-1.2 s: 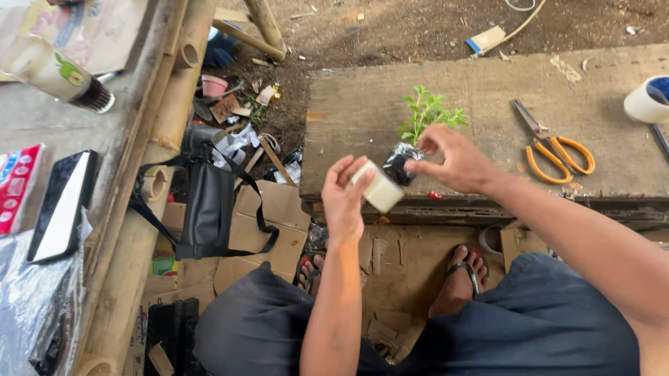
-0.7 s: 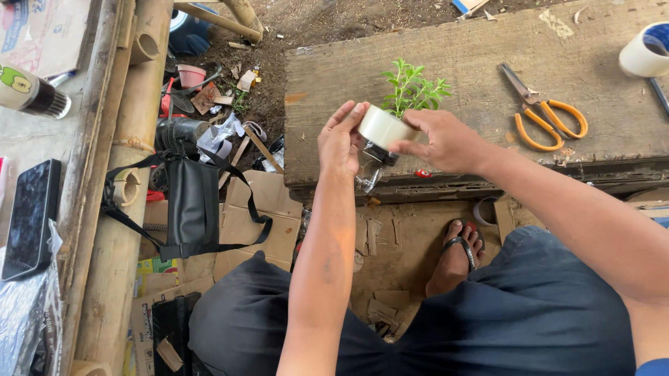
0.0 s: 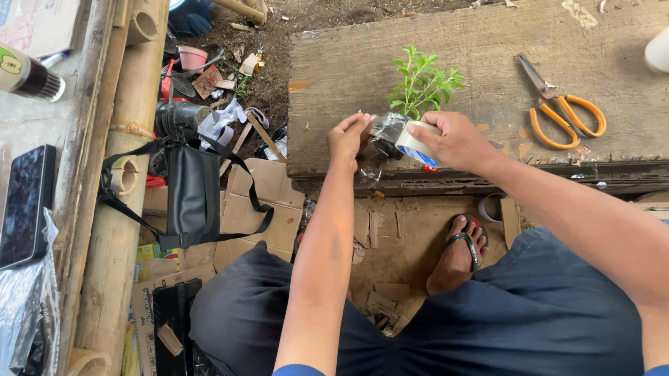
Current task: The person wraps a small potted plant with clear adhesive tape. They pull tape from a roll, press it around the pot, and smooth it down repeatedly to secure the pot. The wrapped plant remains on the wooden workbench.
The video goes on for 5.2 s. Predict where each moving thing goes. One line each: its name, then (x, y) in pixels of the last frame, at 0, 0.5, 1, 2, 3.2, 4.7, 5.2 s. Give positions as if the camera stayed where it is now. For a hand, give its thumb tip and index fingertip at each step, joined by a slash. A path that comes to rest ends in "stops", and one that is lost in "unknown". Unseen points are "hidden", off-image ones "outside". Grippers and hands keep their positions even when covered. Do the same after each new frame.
roll of clear adhesive tape: (419, 143) (419, 145) (414, 149) (406, 150) (391, 150) (386, 156) (379, 161)
small green plant in black pot: (408, 109) (408, 109) (417, 107) (411, 108) (394, 107) (383, 112) (386, 122)
left hand: (368, 116)/(365, 113) (377, 123)/(370, 120) (419, 84)/(396, 111) (410, 118)/(386, 122) (392, 129)/(369, 136) (389, 125)/(355, 130) (379, 136)/(360, 140)
right hand: (411, 130)/(423, 141) (414, 131)/(423, 141) (409, 129)/(417, 134) (402, 135)/(400, 145) (389, 138)/(384, 147) (381, 141)/(383, 157) (376, 153)/(377, 164)

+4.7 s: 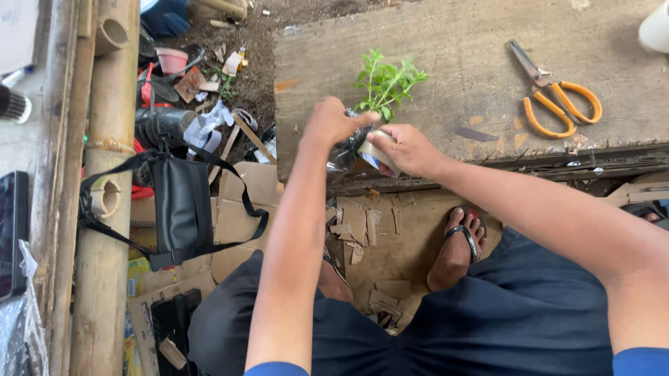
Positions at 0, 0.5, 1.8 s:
roll of clear adhesive tape: (377, 151) (370, 158) (362, 165)
left hand: (379, 119)/(344, 126) (369, 131)/(350, 135) (336, 98)/(332, 113)
right hand: (371, 137)/(374, 153) (366, 150)/(368, 161) (358, 149)/(360, 159)

